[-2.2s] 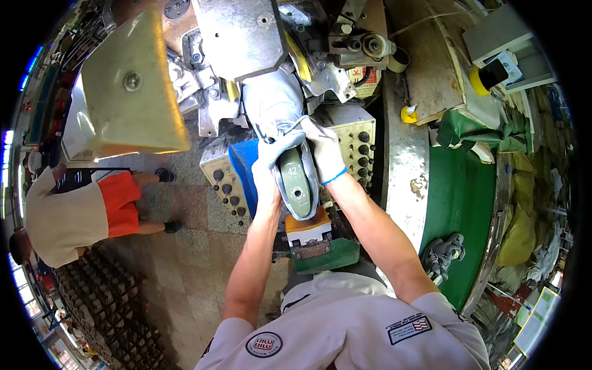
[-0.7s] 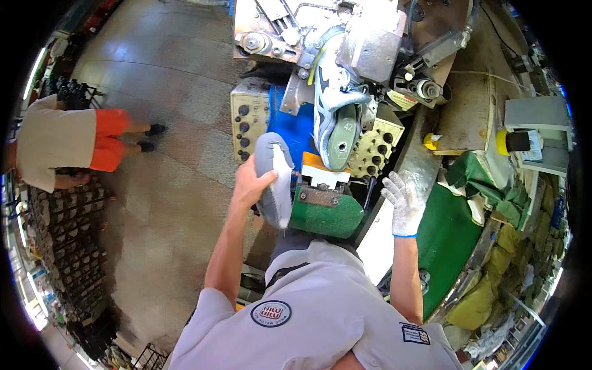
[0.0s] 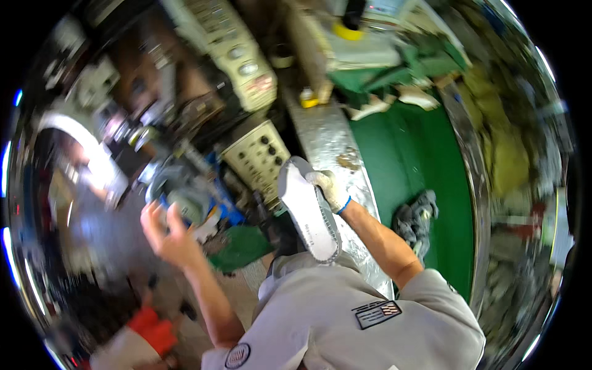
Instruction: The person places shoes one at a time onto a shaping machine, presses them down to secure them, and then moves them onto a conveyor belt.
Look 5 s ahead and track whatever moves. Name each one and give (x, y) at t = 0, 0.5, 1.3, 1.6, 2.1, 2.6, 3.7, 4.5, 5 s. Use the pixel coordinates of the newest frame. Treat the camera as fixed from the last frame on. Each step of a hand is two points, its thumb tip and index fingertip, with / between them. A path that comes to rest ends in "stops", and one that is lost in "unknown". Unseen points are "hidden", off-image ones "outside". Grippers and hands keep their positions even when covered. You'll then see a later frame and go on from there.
gray sneaker on a last: (178, 192) (161, 179) (352, 216) (395, 226) (436, 247) (410, 219) stops
gray sneaker on a last: (309, 209) (398, 205) stops
beige sneaker on a last: (370, 108) (370, 108) (370, 108) (370, 108) (370, 108) (372, 109) (212, 197) (175, 179) (177, 176)
left hand: (175, 207)/(154, 203) (171, 196)/(163, 189) (338, 181)/(340, 177) (382, 195)/(378, 196) (316, 198)/(313, 199) (299, 215)/(297, 213) (186, 188)/(187, 184) (160, 186)/(167, 179) (171, 187)/(178, 178)
right hand: (309, 178)/(303, 180) (378, 171)/(393, 167) (365, 186)/(350, 177) (400, 201)/(393, 193) (429, 226)/(430, 230) (368, 111)/(373, 124) (225, 177)/(219, 169) (182, 163)/(182, 152) (186, 161)/(185, 157)

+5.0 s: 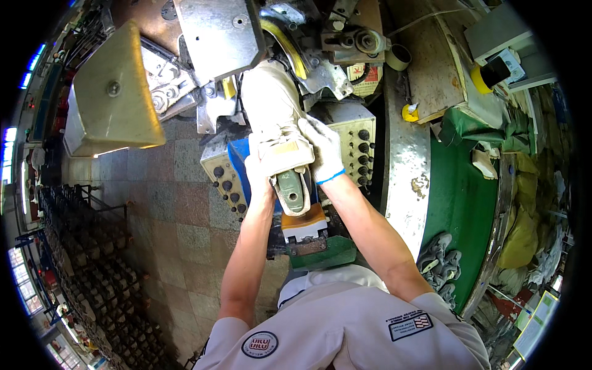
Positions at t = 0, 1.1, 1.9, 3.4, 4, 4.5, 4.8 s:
beige sneaker on a last: (280, 134) (276, 136) (266, 138) hidden (274, 205) hidden hidden
beige sneaker on a last: (470, 140) (470, 140) (470, 140) (384, 184) (296, 151) (279, 137) (277, 135)
left hand: (262, 143)/(272, 135) (258, 141)/(273, 137) (266, 158)/(246, 141) (319, 158)/(315, 148) (253, 129)/(247, 117) (251, 138)/(268, 132) (262, 144)/(272, 136)
right hand: (302, 122)/(296, 115) (301, 124)/(293, 125) (432, 202)/(429, 203) (405, 177)/(384, 173) (325, 131)/(314, 115) (302, 121)/(296, 109) (301, 122)/(294, 119)

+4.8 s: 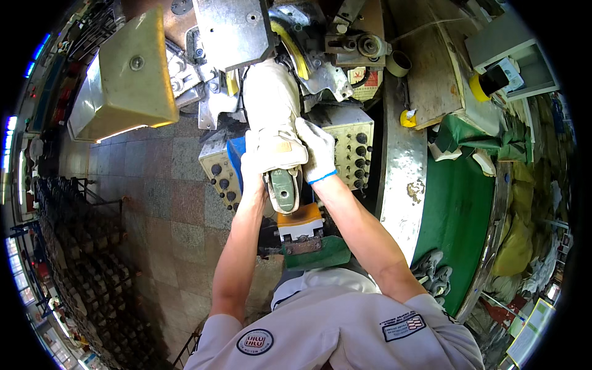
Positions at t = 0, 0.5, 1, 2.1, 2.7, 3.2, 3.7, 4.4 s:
beige sneaker on a last: hidden hidden (270, 203) (217, 265) (426, 218) (445, 246) (439, 251) (439, 251)
beige sneaker on a last: (277, 134) (282, 137) (284, 146) (284, 146) (284, 146) (284, 146) (284, 146) (268, 191)
left hand: (261, 142)/(271, 135) (255, 143)/(275, 140) (282, 210)/(263, 206) (198, 274)/(193, 249) (401, 193)/(397, 194) (398, 222)/(392, 216) (245, 209)/(244, 204) (269, 181)/(254, 183)
right hand: (301, 123)/(294, 119) (307, 124)/(300, 122) (398, 191)/(386, 180) (330, 280)/(334, 235) (393, 268)/(410, 231) (434, 242)/(435, 243) (409, 260)/(409, 261) (395, 236)/(402, 228)

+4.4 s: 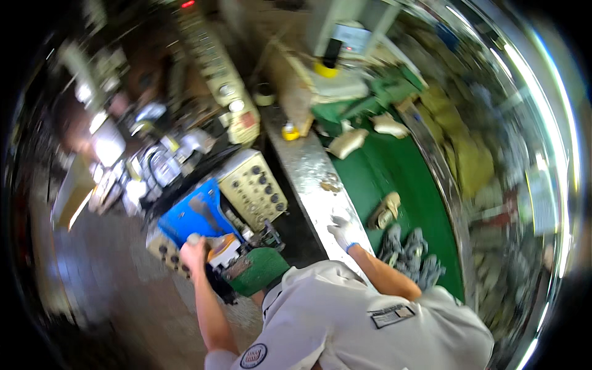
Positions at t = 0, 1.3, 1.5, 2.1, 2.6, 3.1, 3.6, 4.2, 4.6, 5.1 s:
beige sneaker on a last: (205, 244) (380, 201) (382, 210) stops
beige sneaker on a last: (348, 142) (348, 142) (348, 142) (340, 175) (240, 204) (185, 190) (183, 194) (186, 196) (186, 195) (191, 205)
left hand: (203, 237)/(195, 244) (242, 237)/(233, 235) (246, 245)/(237, 243) (247, 231)/(244, 230) (207, 195)/(208, 195) (164, 193)/(155, 186) (170, 206)/(173, 201) (175, 209)/(189, 200) (174, 208)/(187, 200) (173, 219)/(180, 214)
right hand: (329, 228)/(335, 219) (374, 203)/(378, 203) (353, 163)/(357, 173) (352, 178)/(335, 177) (255, 187)/(245, 183) (197, 172)/(193, 164) (195, 180)/(191, 174) (198, 180)/(196, 180) (199, 181)/(196, 185) (226, 182)/(221, 185)

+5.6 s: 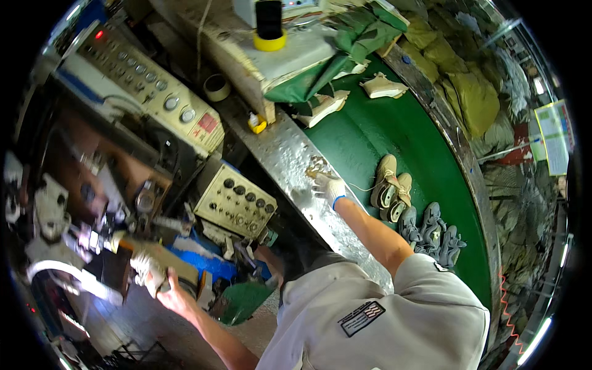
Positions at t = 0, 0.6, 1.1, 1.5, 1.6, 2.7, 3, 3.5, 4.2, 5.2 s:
beige sneaker on a last: (150, 272) (146, 284) (152, 266) (191, 294) (191, 294) hidden hidden (227, 266) (199, 335) (363, 193)
beige sneaker on a last: (323, 108) (323, 114) (275, 213) (180, 275) (174, 273) (151, 261) (155, 259) (158, 264) stops
left hand: (169, 269)/(152, 269) (162, 285)/(146, 283) (171, 278)/(157, 274) (159, 262)/(160, 253) (156, 260)/(157, 254) (153, 261)/(166, 247) (164, 266)/(174, 256) (242, 266)/(241, 271) (207, 356)/(195, 342) (314, 172)/(313, 180)
right hand: (325, 174)/(319, 173) (317, 113)/(322, 115) (297, 195)/(281, 199) (193, 243)/(190, 235) (187, 241)/(184, 233) (165, 234)/(165, 231) (172, 231)/(172, 229) (243, 219)/(234, 212) (197, 302)/(183, 286) (359, 166)/(354, 156)

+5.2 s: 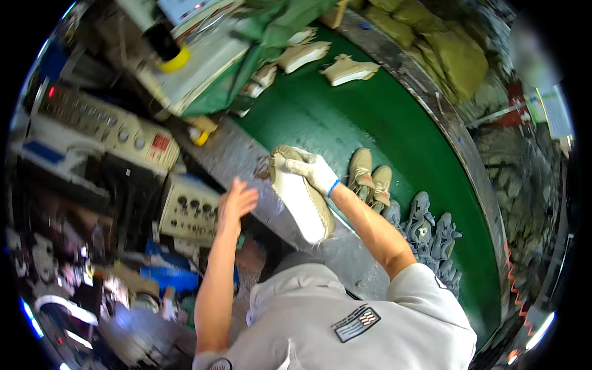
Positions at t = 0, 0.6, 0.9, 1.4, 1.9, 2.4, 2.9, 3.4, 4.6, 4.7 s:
beige sneaker on a last: (300, 194) (343, 167) stops
beige sneaker on a last: (350, 70) (347, 73) (344, 78) (205, 217) (145, 291) (123, 286) (125, 283) (129, 283) (164, 317) (168, 318)
left hand: (238, 183)/(248, 187) (248, 259)/(251, 262) (251, 254)/(254, 254) (167, 215)/(176, 205) (135, 285)/(134, 279) (119, 285)/(115, 279) (131, 284)/(128, 277) (136, 284)/(138, 273) (143, 303)/(144, 299) (149, 305)/(149, 302)
right hand: (287, 165)/(288, 152) (339, 75)/(351, 83) (342, 78)/(345, 78) (228, 201)/(215, 197) (141, 271)/(136, 255) (118, 269)/(113, 256) (120, 263)/(116, 253) (126, 261)/(125, 252) (164, 309)/(161, 289) (168, 311)/(164, 290)

